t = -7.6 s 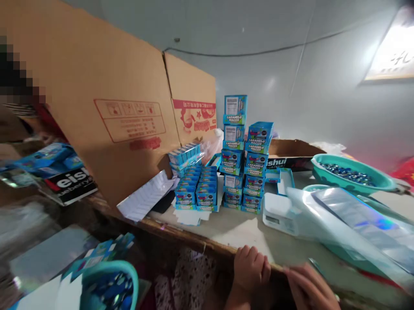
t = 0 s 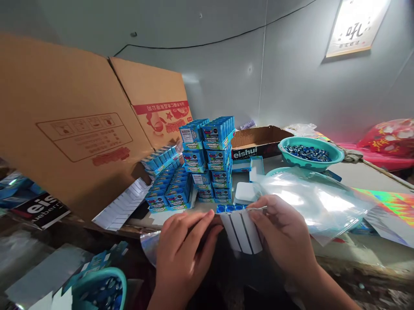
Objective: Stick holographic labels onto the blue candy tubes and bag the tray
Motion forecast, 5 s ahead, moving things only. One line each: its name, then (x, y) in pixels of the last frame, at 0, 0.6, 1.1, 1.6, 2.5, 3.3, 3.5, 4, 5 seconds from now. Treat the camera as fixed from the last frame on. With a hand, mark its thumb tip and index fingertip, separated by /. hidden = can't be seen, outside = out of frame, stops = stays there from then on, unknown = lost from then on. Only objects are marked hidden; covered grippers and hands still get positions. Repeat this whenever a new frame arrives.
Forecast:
holographic label sheet: (235, 232) (222, 248) (237, 267) (274, 259) (258, 275) (254, 274) (253, 272) (256, 280) (245, 282)
left hand: (213, 226)/(214, 216) (209, 250)/(211, 230) (229, 262)/(227, 278) (255, 263)/(254, 241) (234, 257)/(241, 254) (234, 255)/(243, 244) (230, 257)/(241, 247) (235, 259)/(245, 247) (231, 266)/(239, 262)
right hand: (251, 210)/(250, 213) (236, 212)/(234, 210) (246, 230)/(240, 226) (296, 236)/(285, 228) (252, 253)/(243, 258) (249, 249)/(243, 255) (247, 249)/(238, 254) (251, 253)/(243, 252) (242, 261)/(236, 268)

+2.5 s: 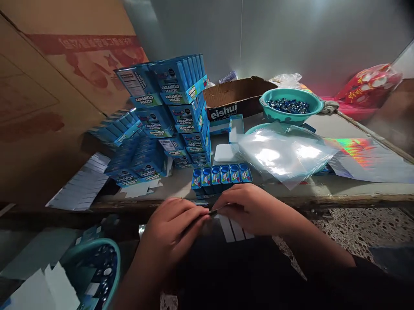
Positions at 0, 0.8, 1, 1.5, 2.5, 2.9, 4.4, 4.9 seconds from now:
holographic label sheet: (226, 227) (223, 226) (222, 225) (225, 231) (216, 234) (231, 236) (211, 200) (283, 147)
left hand: (202, 217)/(209, 214) (201, 216)/(210, 205) (197, 219)/(208, 208) (203, 219)/(212, 207) (198, 227)/(206, 221) (216, 227)/(220, 231) (196, 266)/(189, 288) (149, 234)/(133, 241)
right hand: (220, 211)/(212, 216) (217, 207)/(212, 214) (214, 209)/(204, 215) (218, 212)/(210, 212) (211, 219)/(205, 226) (225, 222)/(222, 224) (245, 185)/(242, 184) (288, 154)/(279, 153)

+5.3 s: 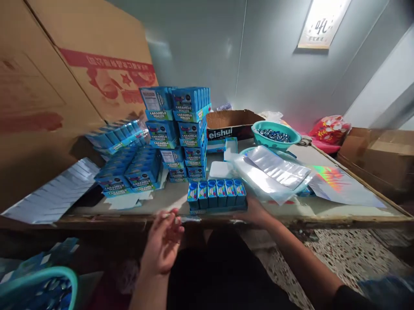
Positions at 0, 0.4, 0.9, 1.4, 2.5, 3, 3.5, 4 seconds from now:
open tray of blue candy tubes: (217, 195) (203, 191) (200, 192) stops
holographic label strip: (169, 217) (189, 212) (186, 209) hidden hidden (227, 222) (223, 236) hidden
left hand: (175, 215)/(168, 215) (180, 203)/(175, 204) (172, 208)/(165, 212) (191, 217)/(177, 220) (189, 222)/(190, 212) (213, 249)/(220, 237) (220, 247)/(224, 239) (184, 221)/(182, 219)
right hand: (235, 213)/(236, 193) (217, 208)/(224, 186) (207, 209)/(218, 188) (248, 213)/(250, 204) (243, 212)/(245, 206) (238, 218)/(238, 213) (228, 234)/(229, 234) (242, 217)/(241, 218)

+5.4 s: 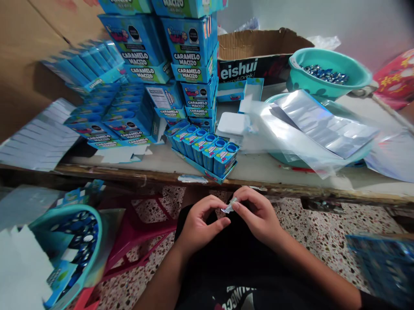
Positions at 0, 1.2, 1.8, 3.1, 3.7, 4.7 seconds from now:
holographic label strip: (229, 207) (229, 205) (234, 206) (250, 218) (239, 209) (266, 192)
left hand: (229, 219)/(228, 211) (218, 199)/(224, 190) (232, 218)/(231, 211) (201, 212)/(200, 212) (227, 212)/(229, 217) (258, 192)/(255, 191)
right hand: (234, 204)/(235, 208) (238, 203)/(239, 210) (244, 204)/(241, 207) (259, 225)/(257, 227) (254, 209)/(253, 213) (282, 190)/(280, 195)

